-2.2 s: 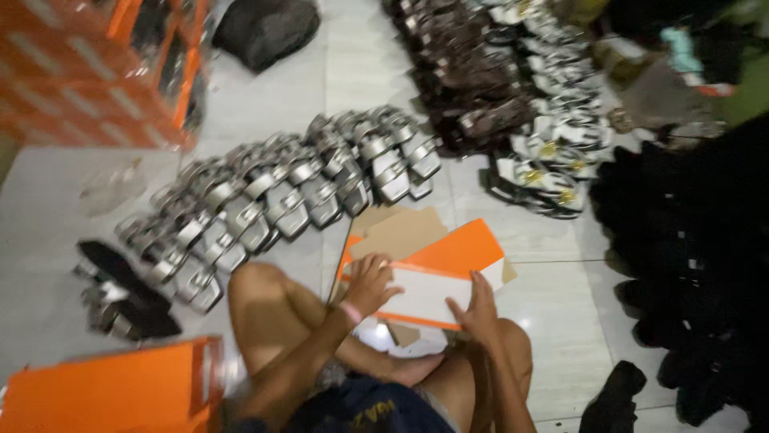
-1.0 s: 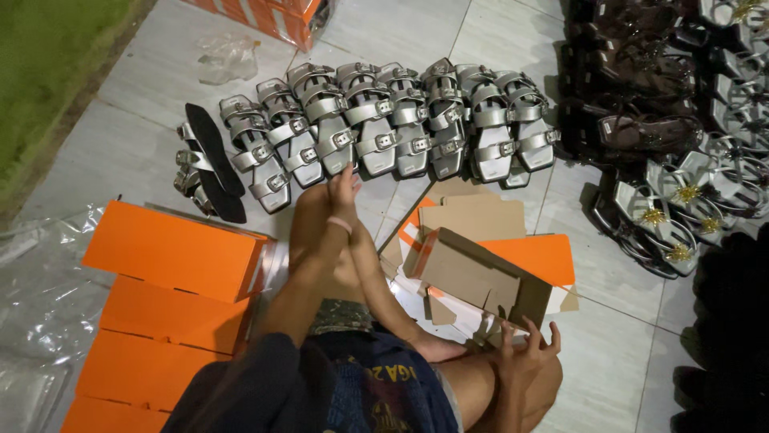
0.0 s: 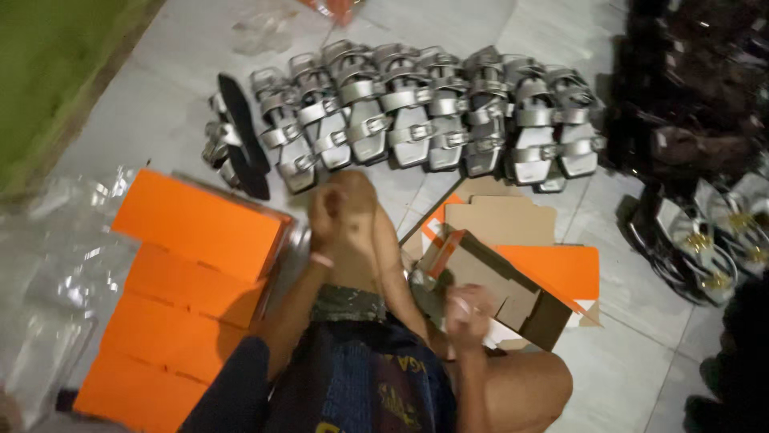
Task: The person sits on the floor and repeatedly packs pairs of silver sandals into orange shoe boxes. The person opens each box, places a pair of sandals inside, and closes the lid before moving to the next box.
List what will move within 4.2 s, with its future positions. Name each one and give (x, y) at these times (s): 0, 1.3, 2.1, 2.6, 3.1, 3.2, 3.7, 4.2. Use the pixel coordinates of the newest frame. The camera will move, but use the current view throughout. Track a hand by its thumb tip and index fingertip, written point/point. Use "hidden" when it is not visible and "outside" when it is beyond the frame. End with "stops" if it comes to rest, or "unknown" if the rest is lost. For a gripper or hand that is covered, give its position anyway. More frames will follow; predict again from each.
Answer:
silver buckle sandal: (223, 147) (183, 90) (520, 333) (541, 346) (538, 312) (529, 311) (596, 328) (596, 328)
silver buckle sandal: (244, 130) (200, 67) (555, 349) (557, 361) (584, 426) (581, 415) (516, 358) (509, 302)
left hand: (334, 196)/(328, 190) (223, 140)/(191, 107) (426, 243)/(472, 274) (465, 293)/(478, 283) (465, 269)/(473, 261) (463, 270)/(474, 259) (471, 326)/(483, 325) (459, 267)/(479, 265)
right hand: (454, 295)/(453, 292) (386, 296)/(384, 289) (596, 380)/(606, 358) (615, 407)/(626, 384) outside outside (550, 390)/(573, 372) (529, 338)/(541, 311)

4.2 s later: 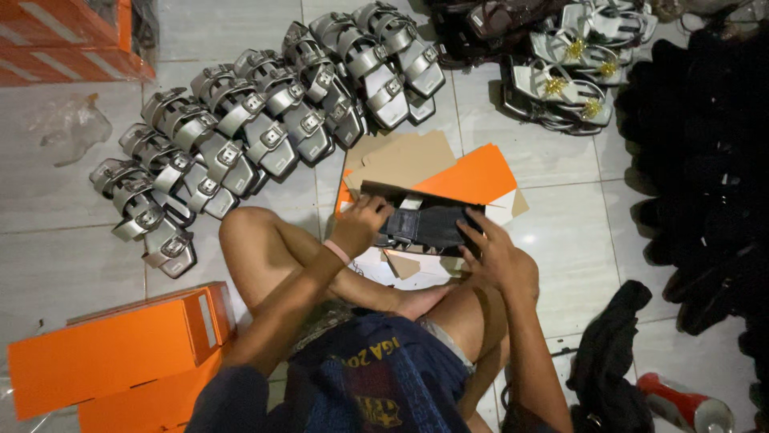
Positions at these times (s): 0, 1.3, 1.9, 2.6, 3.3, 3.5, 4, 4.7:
orange shoe box: (423, 219) (416, 215) (404, 210) stops
silver buckle sandal: (430, 225) (415, 223) (396, 217) hidden hidden hidden hidden hidden
left hand: (378, 217)/(392, 206) (373, 223)/(377, 215) (372, 225)/(364, 196) (385, 240)/(388, 229) (376, 236)/(382, 222) (373, 238)/(386, 227) (396, 252)/(395, 251) (391, 238)/(395, 238)
right hand: (463, 245)/(460, 217) (453, 241)/(452, 207) (410, 203)/(418, 177) (431, 247)/(419, 219) (445, 255)/(424, 230) (445, 256)/(426, 235) (419, 256)/(419, 250) (419, 247)/(417, 235)

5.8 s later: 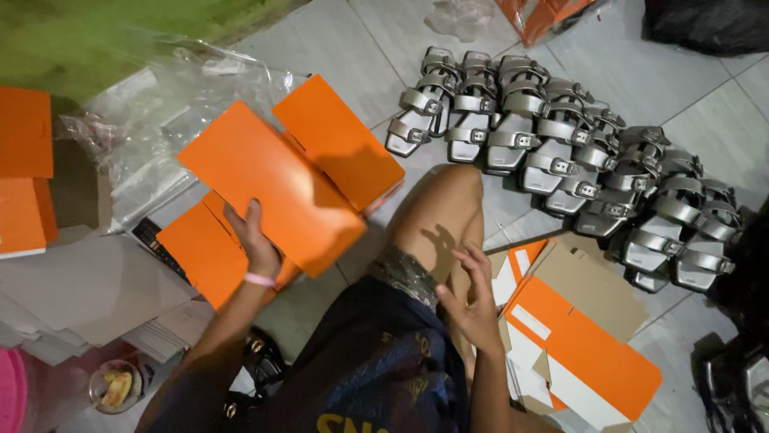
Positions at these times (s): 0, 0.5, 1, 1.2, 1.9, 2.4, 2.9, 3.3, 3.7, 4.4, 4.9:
orange shoe box: (272, 186) (296, 189) stops
orange shoe box: (583, 346) (583, 346) (567, 330) (555, 330) (537, 321) (548, 331) (546, 325) (548, 328) (583, 304) (555, 310) (542, 316)
silver buckle sandal: (415, 118) (415, 118) (415, 118) (415, 118) (415, 118) (415, 118) (415, 118) (415, 118) (415, 118) (433, 125) (430, 138)
left hand: (252, 204)/(234, 188) (253, 183)/(239, 177) (528, 332)/(549, 346) (513, 338)/(528, 351) (539, 278)/(559, 241) (547, 291)/(572, 289) (551, 310)/(564, 289) (553, 298)/(564, 279) (551, 236)/(549, 234) (455, 101)/(426, 102) (448, 116)/(440, 121)
right hand: (435, 285)/(452, 250) (481, 307)/(487, 290) (519, 379)/(531, 370) (515, 396)/(523, 388) (558, 338)/(580, 351) (596, 364)/(622, 371) (587, 366)/(596, 358) (587, 350)/(628, 356) (575, 367)/(618, 392) (571, 375)/(582, 382) (543, 380)/(562, 380)

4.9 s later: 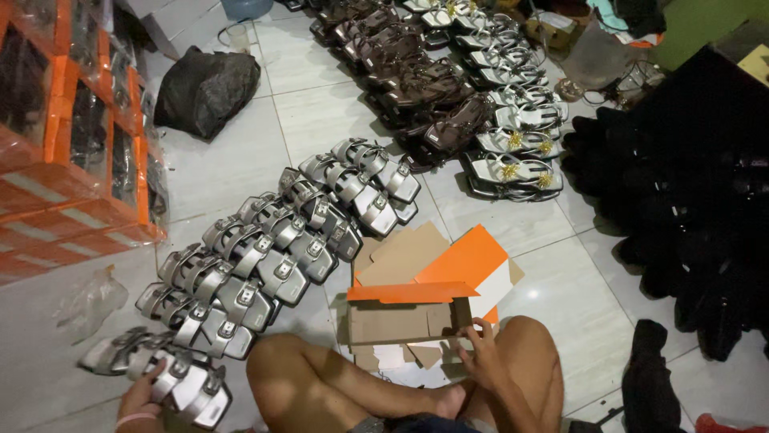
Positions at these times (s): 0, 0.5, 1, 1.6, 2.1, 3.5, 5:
silver buckle sandal: (126, 355) (85, 372) (387, 335) (399, 335) (393, 336) stops
silver buckle sandal: (183, 382) (217, 355) (474, 357) (481, 357) (435, 341) (401, 318) (394, 327)
left hand: (169, 354)/(174, 358) (232, 354)/(196, 343) (375, 338)/(380, 333) (373, 329)/(366, 317) (362, 318)/(355, 309) (352, 327)/(359, 296) (363, 344)/(352, 296)
right hand: (457, 347)/(460, 330) (426, 342)/(410, 310) (510, 350)/(493, 330) (524, 342)/(510, 323) (483, 336)/(470, 321) (439, 316)/(435, 308) (453, 334)/(443, 288)

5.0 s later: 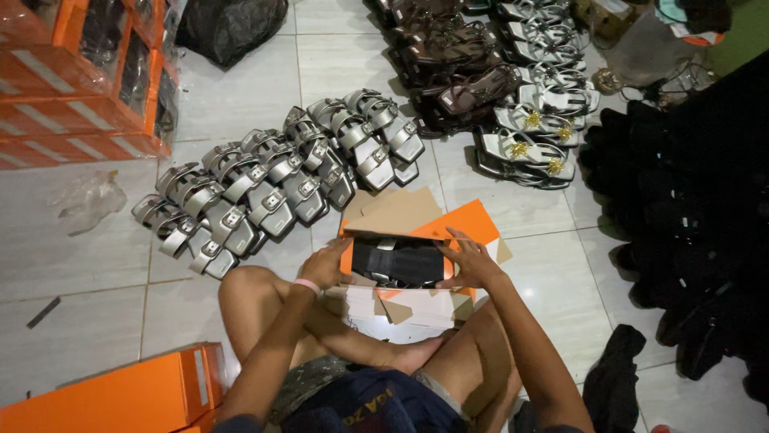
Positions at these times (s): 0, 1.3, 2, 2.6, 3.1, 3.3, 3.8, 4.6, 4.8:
orange shoe box: (396, 259) (390, 253) (397, 256) (394, 253) (395, 256) (393, 253) (394, 250) (398, 252) (381, 249)
left hand: (353, 283)/(350, 238) (365, 272)/(337, 236) (376, 288)/(378, 276) (380, 284)/(381, 278) (390, 282)/(385, 281) (385, 278)/(384, 274) (390, 280)/(388, 272) (403, 288)/(403, 286) (378, 297)/(353, 281)
right hand: (441, 290)/(440, 245) (397, 260)/(387, 234) (425, 287)/(413, 265) (417, 293)/(407, 276) (403, 282)/(418, 271) (404, 282)/(412, 272) (405, 278)/(403, 267) (396, 280)/(392, 227) (378, 282)/(394, 230)

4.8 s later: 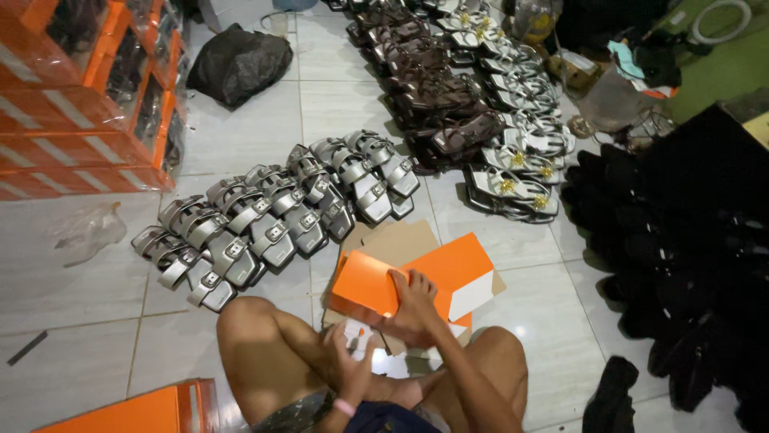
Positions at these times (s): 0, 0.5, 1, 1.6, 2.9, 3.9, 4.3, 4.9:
orange shoe box: (379, 289) (207, 363) outside outside stops
orange shoe box: (451, 267) (451, 267) (451, 267) (451, 267) (376, 296) (376, 302) (386, 302) (385, 290)
left hand: (375, 338)/(350, 322) (190, 400)/(176, 373) outside outside (329, 294)/(308, 275) (357, 304)/(339, 273) (361, 305)/(349, 305) (297, 284)/(309, 279)
right hand: (376, 321)/(391, 270) (353, 345)/(342, 298) (349, 333)/(345, 323) (371, 338)/(372, 322) (396, 310)/(407, 307) (411, 314)/(411, 303) (418, 294)/(427, 271) (443, 298)/(458, 299)

